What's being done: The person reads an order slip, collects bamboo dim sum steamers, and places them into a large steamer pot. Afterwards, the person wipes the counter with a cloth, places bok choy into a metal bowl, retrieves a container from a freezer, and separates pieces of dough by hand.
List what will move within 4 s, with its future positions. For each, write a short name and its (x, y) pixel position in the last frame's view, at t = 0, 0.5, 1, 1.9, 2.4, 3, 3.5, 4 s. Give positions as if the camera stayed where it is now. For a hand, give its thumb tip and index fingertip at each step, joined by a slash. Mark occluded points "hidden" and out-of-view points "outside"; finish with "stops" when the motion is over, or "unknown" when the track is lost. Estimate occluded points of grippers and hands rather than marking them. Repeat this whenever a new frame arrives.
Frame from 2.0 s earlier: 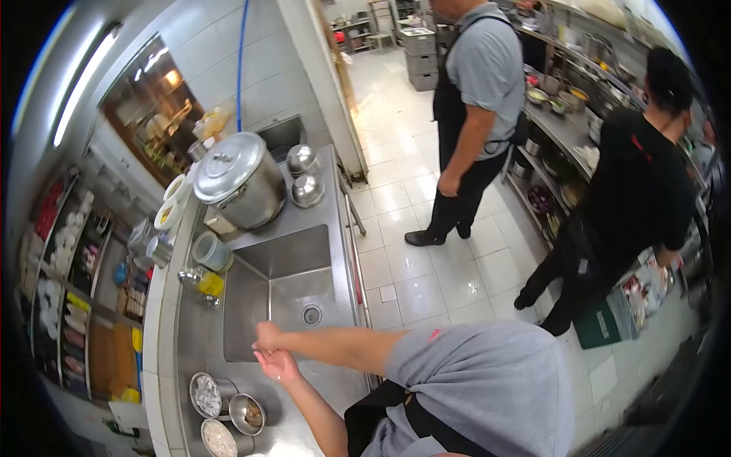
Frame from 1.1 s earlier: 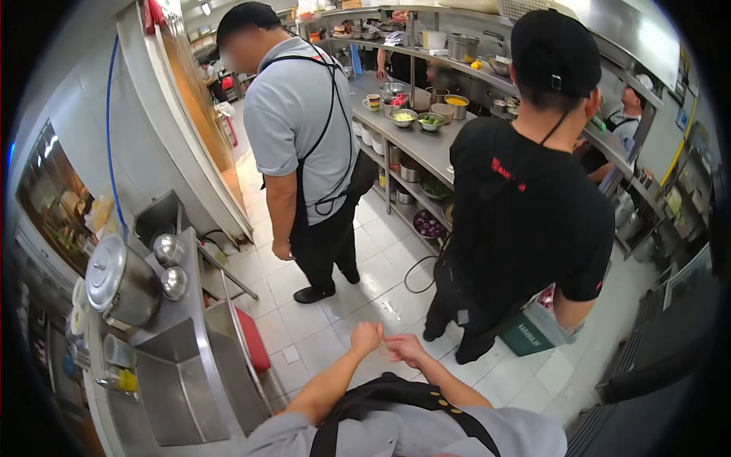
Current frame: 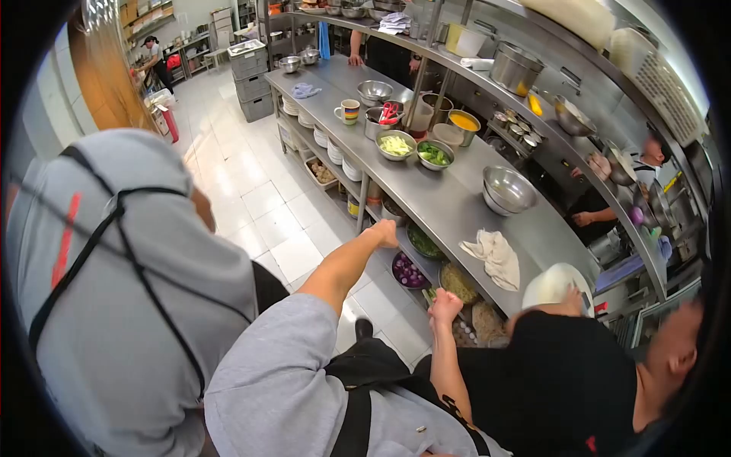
left hand: (392, 237)/(386, 239) (288, 190)/(288, 193) (232, 151)/(232, 149) (203, 177)/(200, 186) (180, 121)/(176, 123) (195, 104)/(194, 110) (178, 102)/(176, 108) (182, 56)/(182, 56)
right hand: (439, 287)/(439, 298) (352, 163)/(354, 165) (284, 153)/(281, 151) (257, 71)/(255, 70) (219, 71)/(217, 69) (220, 84)/(219, 87) (214, 84)/(217, 86) (199, 75)/(201, 77)

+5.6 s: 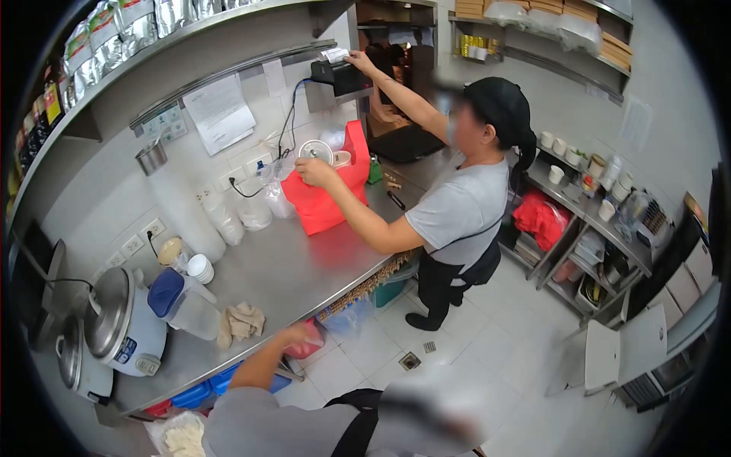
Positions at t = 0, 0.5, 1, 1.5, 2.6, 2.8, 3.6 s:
white paper order slip: hidden (308, 167) (330, 199) (442, 331) hidden hidden hidden
left hand: (311, 337)/(315, 335) (307, 163)/(307, 164) (319, 193)/(321, 189) (439, 331)/(438, 328) unknown
right hand: (450, 414)/(448, 414) (472, 372)/(472, 369) (420, 321)/(421, 318) (445, 333)/(450, 332) unknown

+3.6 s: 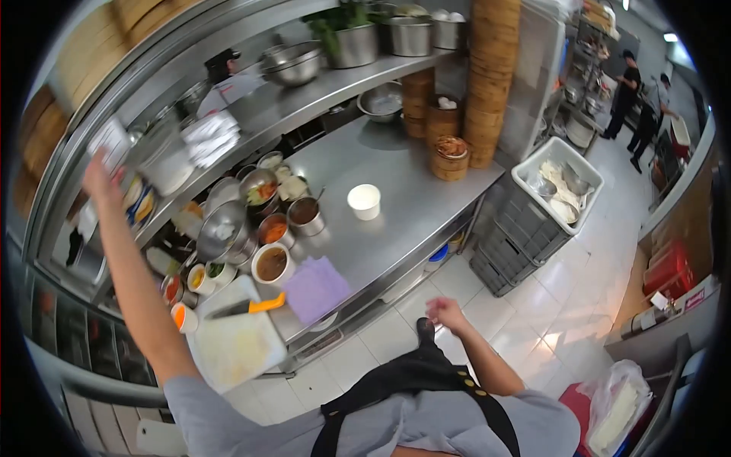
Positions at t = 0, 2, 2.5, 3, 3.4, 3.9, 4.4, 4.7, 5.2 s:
bamboo steamer with pink dumplings: hidden hidden (461, 60) (422, 187) stops

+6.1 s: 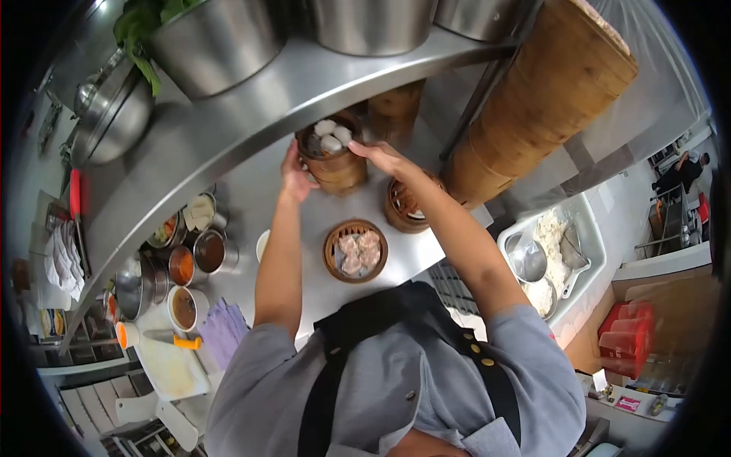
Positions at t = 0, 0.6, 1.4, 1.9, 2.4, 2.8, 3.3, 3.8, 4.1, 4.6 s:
bamboo steamer with chicken feet: (408, 202) (408, 202) (424, 152) (417, 174) (413, 154) (407, 164) (399, 165) (385, 193) (379, 198) (379, 198)
bamboo steamer with yellow rolls: (404, 225) (404, 225) (404, 225) (404, 225) (413, 203) (424, 235) (427, 230) (416, 183) (401, 166) (402, 166)
left hand: (294, 137)/(308, 139) (318, 184)/(319, 179) (394, 129)/(397, 125) (392, 151)/(390, 149) (388, 140)/(384, 142) (384, 154)/(378, 154) (376, 159)/(368, 158) (375, 154)/(374, 159) (379, 167)/(376, 166) (285, 124)/(294, 123)
right hand: (353, 144)/(362, 144) (413, 237)/(429, 227) (424, 188)/(449, 160) (418, 205)/(444, 176) (421, 217)/(432, 219) (441, 249)/(442, 249) (441, 241)/(444, 243) (436, 194)/(434, 197) (417, 173)/(420, 182) (344, 124)/(349, 127)

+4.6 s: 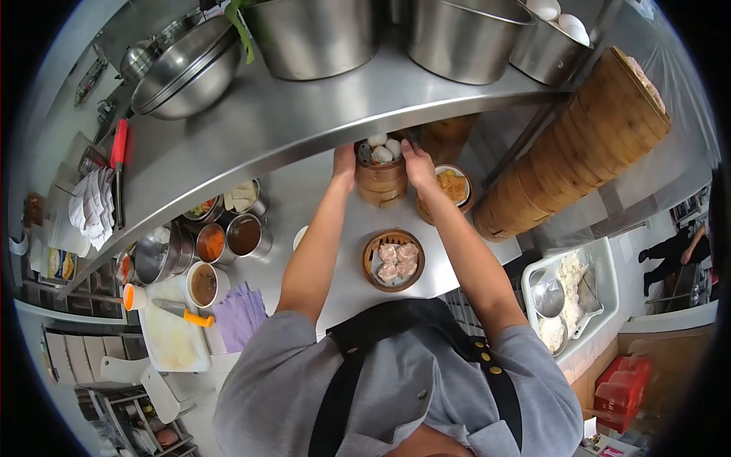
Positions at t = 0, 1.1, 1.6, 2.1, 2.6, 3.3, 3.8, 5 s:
bamboo steamer with white dumplings: (379, 154) (379, 148) (319, 173) (317, 192) stops
bamboo steamer with white dumplings: (382, 184) (382, 184) (382, 184) (382, 184) (379, 168) (381, 168) (313, 180) (316, 179)
bamboo steamer with white dumplings: (383, 199) (383, 199) (383, 199) (383, 199) (383, 199) (383, 199) (383, 199) (382, 177)
left hand: (349, 126)/(355, 127) (349, 112)/(356, 111) (283, 143)/(295, 139) (305, 167)/(303, 166) (375, 171)/(362, 159) (362, 168)/(350, 154) (268, 177)/(268, 172) (318, 175)/(313, 164)
right hand: (406, 137)/(407, 141) (407, 124)/(411, 120) (340, 144)/(350, 137) (350, 188)/(353, 174) (392, 170)/(388, 150) (398, 160)/(403, 159) (325, 152)/(328, 146) (379, 163)/(382, 158)

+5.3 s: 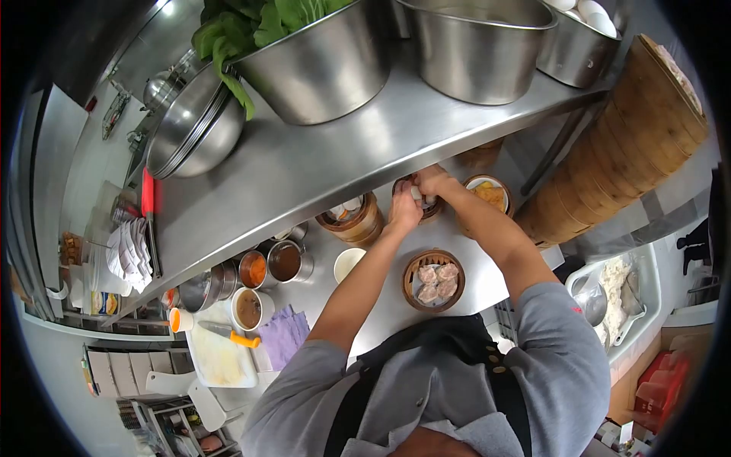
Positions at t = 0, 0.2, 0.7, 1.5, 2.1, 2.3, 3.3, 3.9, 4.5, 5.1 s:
bamboo steamer with white dumplings: (420, 198) (424, 197) (429, 196) (423, 192) (418, 197) (418, 198) (433, 198) (453, 202) (462, 194) (529, 179)
left hand: (417, 195)/(411, 180) (422, 194)/(411, 178) (421, 203)/(410, 188) (420, 203)/(405, 192) (411, 215)/(396, 202) (406, 210)/(389, 199) (393, 180)/(387, 180) (420, 193)/(419, 196) (425, 182)/(419, 190) (504, 155)/(488, 165)
right hand: (417, 184)/(415, 174) (425, 177)/(419, 168) (417, 188)/(414, 182) (431, 206)/(433, 191) (418, 199)/(427, 185) (426, 180)/(433, 175) (445, 220)/(452, 204) (501, 199)/(515, 182) (502, 229)/(512, 206) (483, 288)/(486, 268)

